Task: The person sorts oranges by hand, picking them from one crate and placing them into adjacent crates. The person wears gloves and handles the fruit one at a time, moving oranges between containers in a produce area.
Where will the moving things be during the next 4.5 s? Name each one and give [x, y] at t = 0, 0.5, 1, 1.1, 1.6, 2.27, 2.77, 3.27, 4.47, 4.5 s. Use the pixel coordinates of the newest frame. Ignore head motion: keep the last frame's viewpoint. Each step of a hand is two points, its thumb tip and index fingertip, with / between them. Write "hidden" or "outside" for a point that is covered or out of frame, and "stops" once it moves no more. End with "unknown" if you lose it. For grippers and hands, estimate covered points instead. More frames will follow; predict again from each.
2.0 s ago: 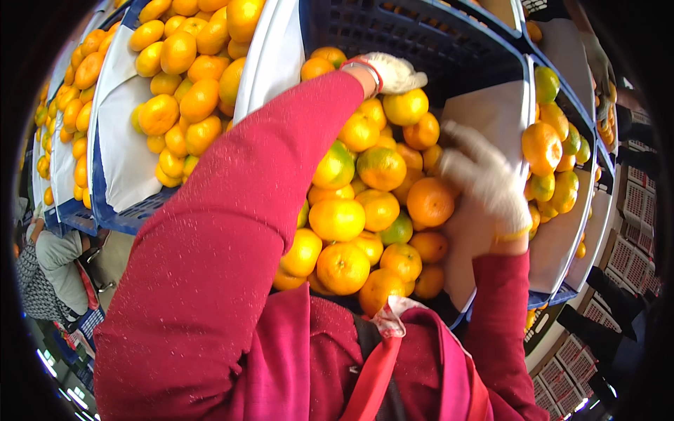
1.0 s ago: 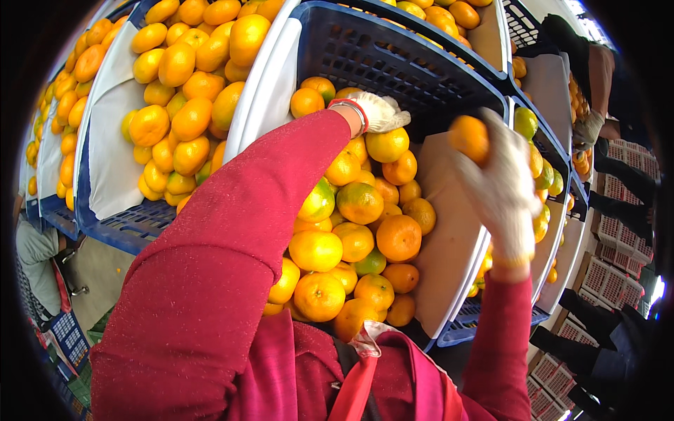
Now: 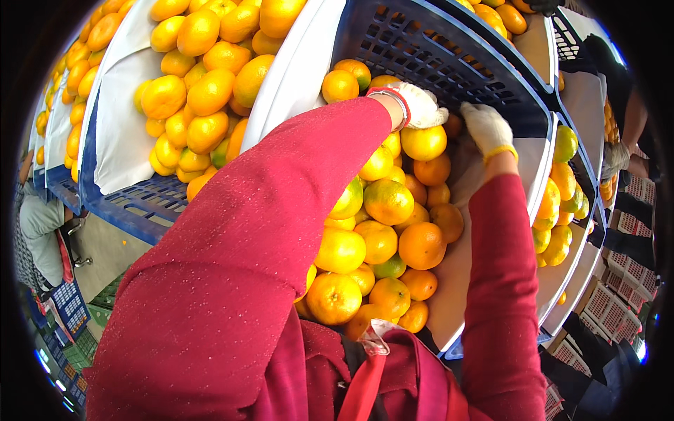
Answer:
yellow-orange mandarin: [423, 141] [469, 134] [448, 140] [446, 138] [444, 142] [444, 142] [444, 142] [444, 142] hidden hidden
left hand: [447, 119]/[436, 110] [436, 120]/[430, 114] [422, 148]/[436, 136] [420, 146]/[436, 134] [425, 91]/[429, 86] [396, 65]/[393, 64] [381, 63]/[384, 57] [360, 54]/[356, 50] [388, 70]/[406, 66] [391, 70]/[407, 66]
right hand: [459, 112]/[465, 119] [457, 135]/[479, 111] [459, 146]/[459, 136] [459, 143]/[457, 133] [429, 231]/[442, 192] [357, 93]/[360, 69] [454, 121]/[453, 110] [382, 150]/[390, 117] [396, 102]/[406, 96] [390, 118]/[407, 104]

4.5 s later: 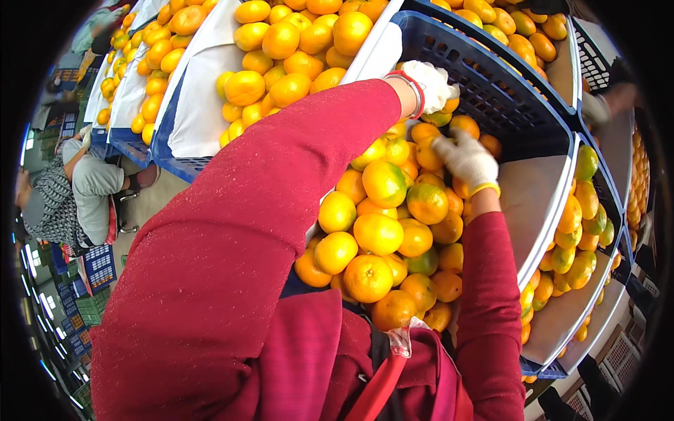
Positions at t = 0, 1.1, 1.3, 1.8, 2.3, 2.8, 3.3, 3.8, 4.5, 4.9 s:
green-tinged orange: hidden [461, 143] [480, 132] [475, 119] [480, 124] stops
yellow-orange mandarin: hidden hidden hidden hidden hidden [490, 163] [481, 133] [500, 141] stops
left hand: [440, 93]/[454, 92] [444, 96]/[457, 94] [444, 97]/[458, 95] [451, 105]/[455, 98] [463, 107]/[483, 106] [455, 121]/[479, 105] [453, 117]/[469, 101] [475, 121]/[488, 109] [481, 123]/[488, 108] [480, 124]/[485, 108]
right hand: [437, 136]/[453, 126] [489, 142]/[461, 130] [497, 132]/[483, 129] [472, 117]/[494, 125] [449, 165]/[461, 154] [478, 175]/[506, 151] [485, 136]/[489, 131] [552, 164]/[545, 150] [468, 147]/[492, 137] [459, 179]/[485, 166]

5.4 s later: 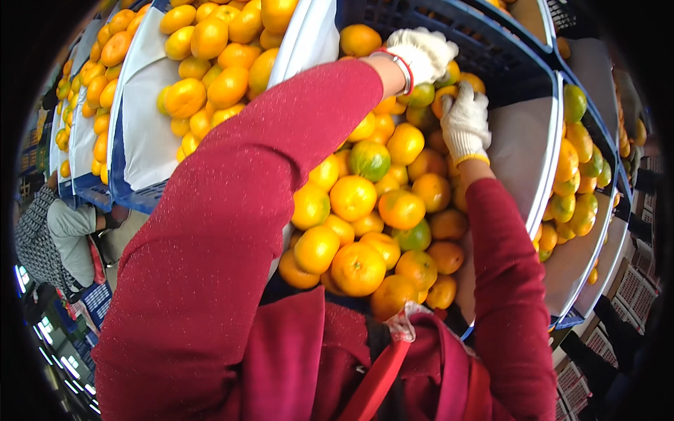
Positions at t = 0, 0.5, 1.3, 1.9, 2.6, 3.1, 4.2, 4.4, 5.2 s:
deep orange mandarin: [447, 101] [451, 117] [452, 101] stops
large orange: [358, 268] [351, 267] [407, 179] [407, 179] hidden hidden hidden hidden hidden
deep orange mandarin: hidden hidden hidden [409, 257] [400, 171] [472, 148] stops
yellow-orange mandarin: hidden hidden hidden [563, 158] [563, 158] [563, 158] [572, 156] [503, 95] hidden
left hand: [441, 67]/[444, 53] [442, 67]/[444, 55] [444, 70]/[447, 58] [363, 286]/[388, 252] [337, 234]/[326, 208] [368, 177]/[396, 135] [407, 104]/[406, 72] [382, 15]/outside [355, 29]/[369, 11]
right hand: [439, 95]/[458, 82] [353, 284]/[342, 231] [440, 111]/[469, 91] [407, 280]/[416, 237] [405, 201]/[421, 160] [466, 189]/[496, 154] [558, 166]/[593, 154] [517, 105]/[511, 78] [555, 98]/[568, 84]

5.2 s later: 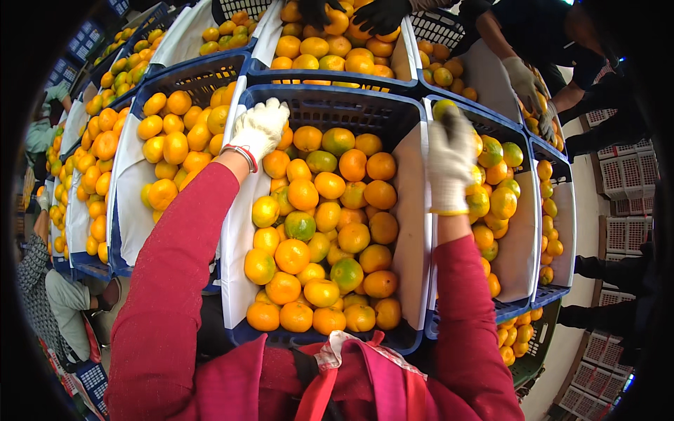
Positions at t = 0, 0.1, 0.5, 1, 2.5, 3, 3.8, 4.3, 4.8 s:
yellow-orange mandarin: hidden [460, 136] [452, 143] [313, 127] hidden hidden hidden hidden hidden
large orange: hidden hidden hidden hidden [472, 167] [347, 124] stops
left hand: [276, 126]/[284, 109] [275, 124]/[283, 108] [280, 118]/[284, 107] [288, 115]/[286, 110] [318, 129]/[324, 116] [324, 128]/[327, 112] [317, 130]/[333, 107] [314, 127]/[329, 107] [312, 123]/[328, 103]
right hand: [426, 124]/[438, 105] [460, 139]/[471, 114] [459, 134]/[457, 128] [304, 133]/[314, 136] [500, 160]/[453, 147] [341, 125]/[369, 115] [459, 172]/[470, 149] [520, 211]/[517, 210] [494, 247]/[516, 220]

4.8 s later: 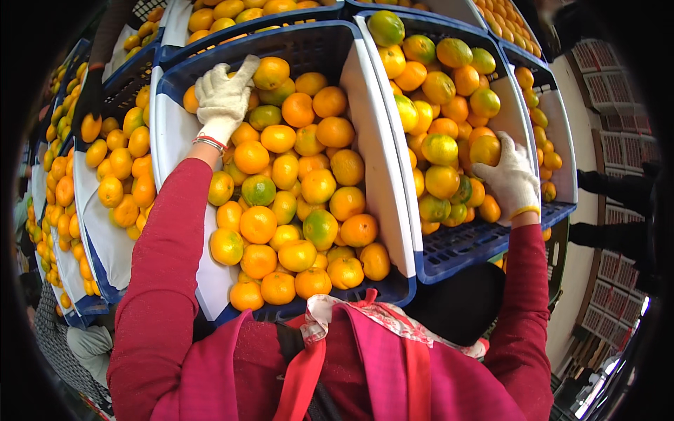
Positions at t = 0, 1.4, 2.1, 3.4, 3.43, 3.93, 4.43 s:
green-tinged orange: [484, 151] [315, 72] [310, 69] stops
green and yellow mandarin: [385, 28] [385, 28] [401, 26] [422, 46] [414, 51] [362, 96] [306, 154]
left hand: [243, 83]/[253, 57] [277, 77]/[272, 52] [289, 86]/[305, 63] [275, 92]/[292, 64] [273, 92]/[290, 65] [279, 91]/[293, 64] [283, 89]/[300, 62]
right hand: [483, 163]/[502, 130] [328, 74]/[344, 70] [386, 20]/[415, 13] [407, 58]/[439, 38] [399, 63]/[433, 36] [477, 54]/[500, 49] [471, 62]/[494, 49]

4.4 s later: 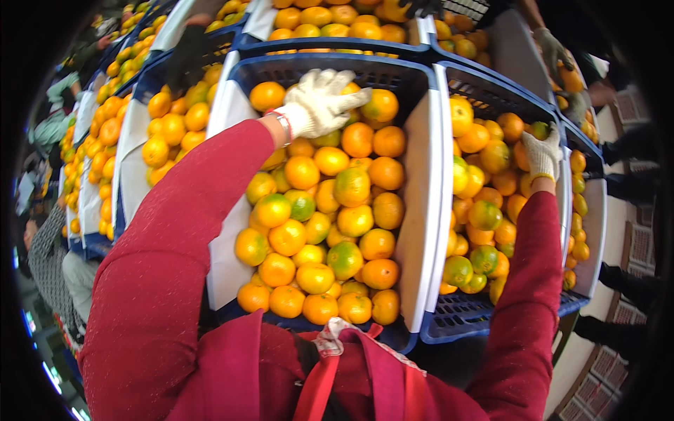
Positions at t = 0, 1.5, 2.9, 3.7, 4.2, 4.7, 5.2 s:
yellow mandarin: hidden [446, 170] [321, 184] hidden hidden hidden hidden
deep orange mandarin: hidden hidden [350, 133] [312, 172] hidden hidden hidden
yellow-orange mandarin: hidden hidden [462, 111] [466, 110] [385, 244] stops
yellow mandarin: hidden hidden hidden hidden hidden [445, 242] [319, 249]
right hand: [525, 131]/[550, 121] [441, 187]/[465, 150] [388, 162]/[419, 100] [457, 109]/[485, 108] [454, 225]/[466, 204] [437, 257]/[458, 227] [473, 242]/[487, 210]

